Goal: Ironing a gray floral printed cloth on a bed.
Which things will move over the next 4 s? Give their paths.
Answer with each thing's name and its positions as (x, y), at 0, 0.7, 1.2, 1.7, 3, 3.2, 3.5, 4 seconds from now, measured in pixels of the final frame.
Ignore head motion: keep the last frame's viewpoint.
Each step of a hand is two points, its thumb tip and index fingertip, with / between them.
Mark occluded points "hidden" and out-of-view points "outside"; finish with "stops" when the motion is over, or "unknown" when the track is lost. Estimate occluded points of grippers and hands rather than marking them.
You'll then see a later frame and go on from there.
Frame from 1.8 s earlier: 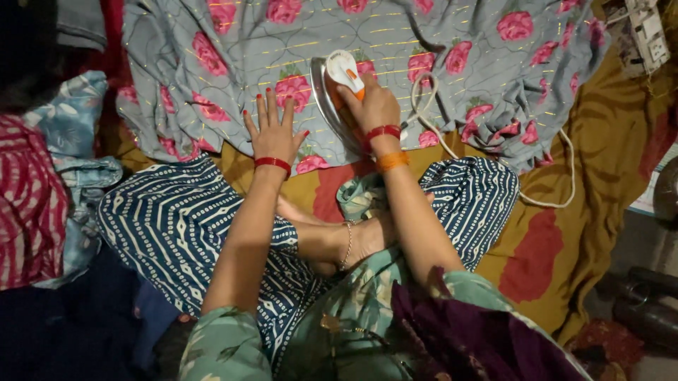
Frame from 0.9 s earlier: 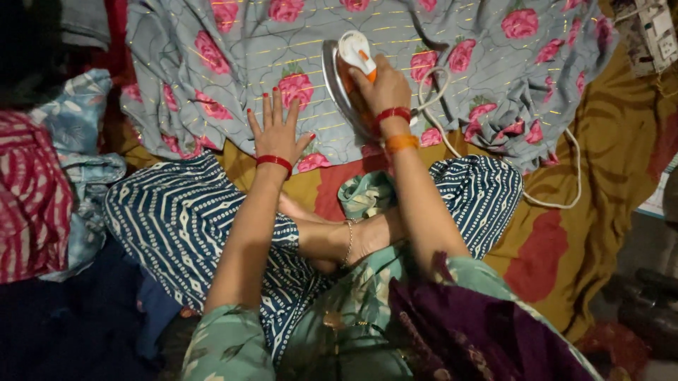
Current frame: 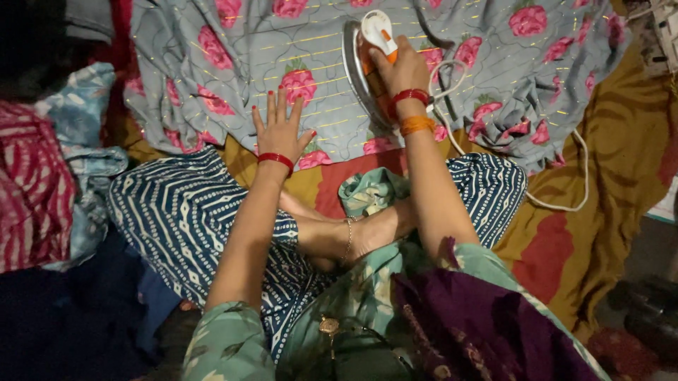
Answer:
orange and white electric iron: (377, 64) (384, 83) (406, 92) (432, 44) (412, 96) (412, 85) (417, 60) (383, 115)
left hand: (313, 134)/(299, 95) (327, 128)/(316, 93) (328, 131)/(315, 96) (326, 130)/(316, 96) (321, 128)/(312, 94) (322, 129)/(312, 96) (323, 127)/(314, 94) (322, 132)/(313, 101)
right hand: (372, 53)/(396, 48) (382, 70)/(405, 68) (404, 77)/(428, 71) (432, 22)/(453, 22) (412, 82)/(434, 80) (412, 72)/(434, 68) (417, 43)/(435, 43) (381, 111)/(398, 97)

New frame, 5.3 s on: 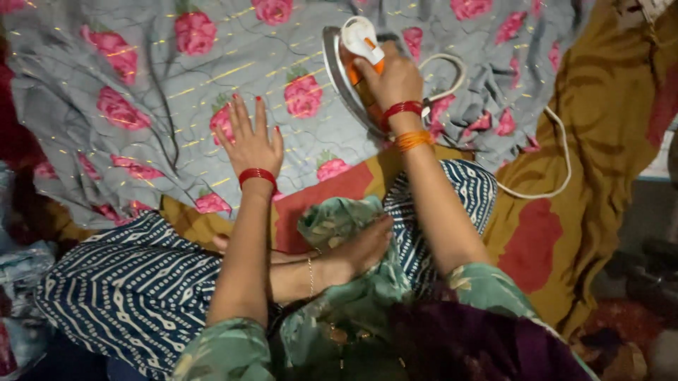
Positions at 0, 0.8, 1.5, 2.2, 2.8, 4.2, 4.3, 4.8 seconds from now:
orange and white electric iron: (362, 72) (330, 83) (301, 24) (275, 79) (256, 49) (260, 102) (258, 102) (241, 56)
left hand: (276, 129)/(256, 97) (279, 135)/(259, 103) (279, 138)/(261, 107) (274, 149)/(252, 119) (278, 152)/(256, 123) (269, 157)/(243, 133) stops
right hand: (356, 60)/(382, 52) (323, 69)/(347, 57) (289, 3)/outside (264, 66)/(291, 50) (242, 37)/(266, 19) (245, 90)/(269, 73) (243, 92)/(269, 76) (225, 45)/(250, 28)

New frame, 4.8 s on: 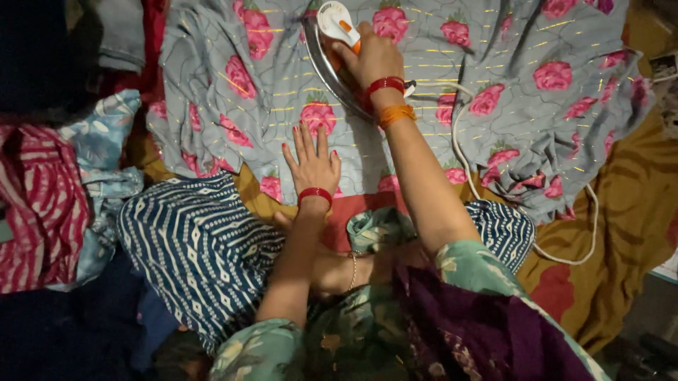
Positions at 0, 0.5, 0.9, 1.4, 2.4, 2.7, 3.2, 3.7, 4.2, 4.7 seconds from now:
orange and white electric iron: (343, 58) (360, 112) (362, 68) (377, 89) (415, 79) (434, 135) (457, 103) (443, 142) (445, 178) (489, 164)
left hand: (334, 154)/(319, 125) (332, 156)/(317, 127) (334, 154)/(320, 126) (333, 155)/(318, 127) (335, 156)/(321, 126) (334, 160)/(324, 130) (335, 162)/(325, 132) (335, 165)/(325, 135) (338, 175)/(325, 143) (339, 180)/(323, 147)
right hand: (335, 45)/(360, 37) (350, 91)/(374, 85) (356, 53)/(381, 49) (368, 72)/(392, 72) (406, 63)/(429, 62) (422, 121)/(445, 118) (444, 89)/(468, 89) (428, 141)/(437, 123) (429, 164)/(431, 156) (478, 152)/(482, 150)

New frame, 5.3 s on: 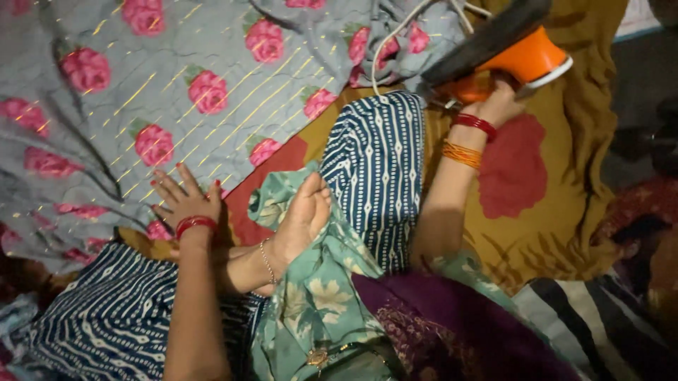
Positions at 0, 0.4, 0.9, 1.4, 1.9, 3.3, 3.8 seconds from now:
orange and white electric iron: (500, 55) (531, 89) (492, 85) (488, 99) (506, 117) stops
gray cloth with pink roses: (196, 85) (196, 85) (196, 85) (196, 85) (196, 85) (231, 93) (226, 84)
left hand: (215, 182)/(176, 163) (198, 175)/(159, 163) (197, 178)/(157, 168) (206, 186)/(167, 167) (196, 194)/(160, 181) (284, 151)/(271, 139) (247, 174)/(243, 169)
right hand: (478, 55)/(499, 43) (516, 93)/(539, 88) (480, 105)/(492, 102) (463, 112)/(464, 113) (242, 129)/(238, 117) (344, 18)/(349, 16) (331, 39)/(332, 30)

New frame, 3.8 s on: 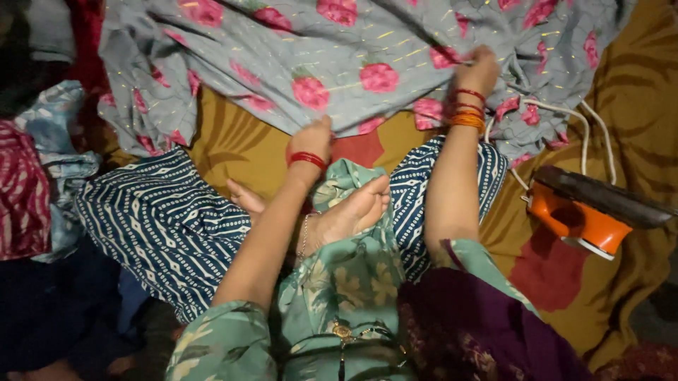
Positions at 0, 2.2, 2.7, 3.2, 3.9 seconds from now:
gray cloth with pink roses: (355, 53) (292, 20) (291, 29) (290, 38) (307, 85)
right hand: (459, 64)/(465, 57) outside unknown

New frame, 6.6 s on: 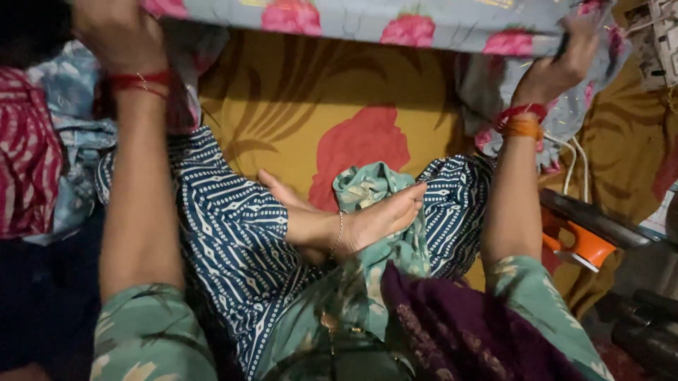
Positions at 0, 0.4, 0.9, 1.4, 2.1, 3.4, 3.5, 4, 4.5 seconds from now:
gray cloth with pink roses: (366, 21) (362, 59) (361, 64) (363, 74) (356, 69) (386, 61) stops
right hand: (564, 45)/(571, 18) (493, 110)/(489, 92) (482, 117)/(473, 109) (468, 114)/(479, 121) (392, 85)/(398, 81) (428, 96)/(458, 79) (430, 95)/(461, 81) (488, 92)/(497, 86) (622, 249)/(671, 275)

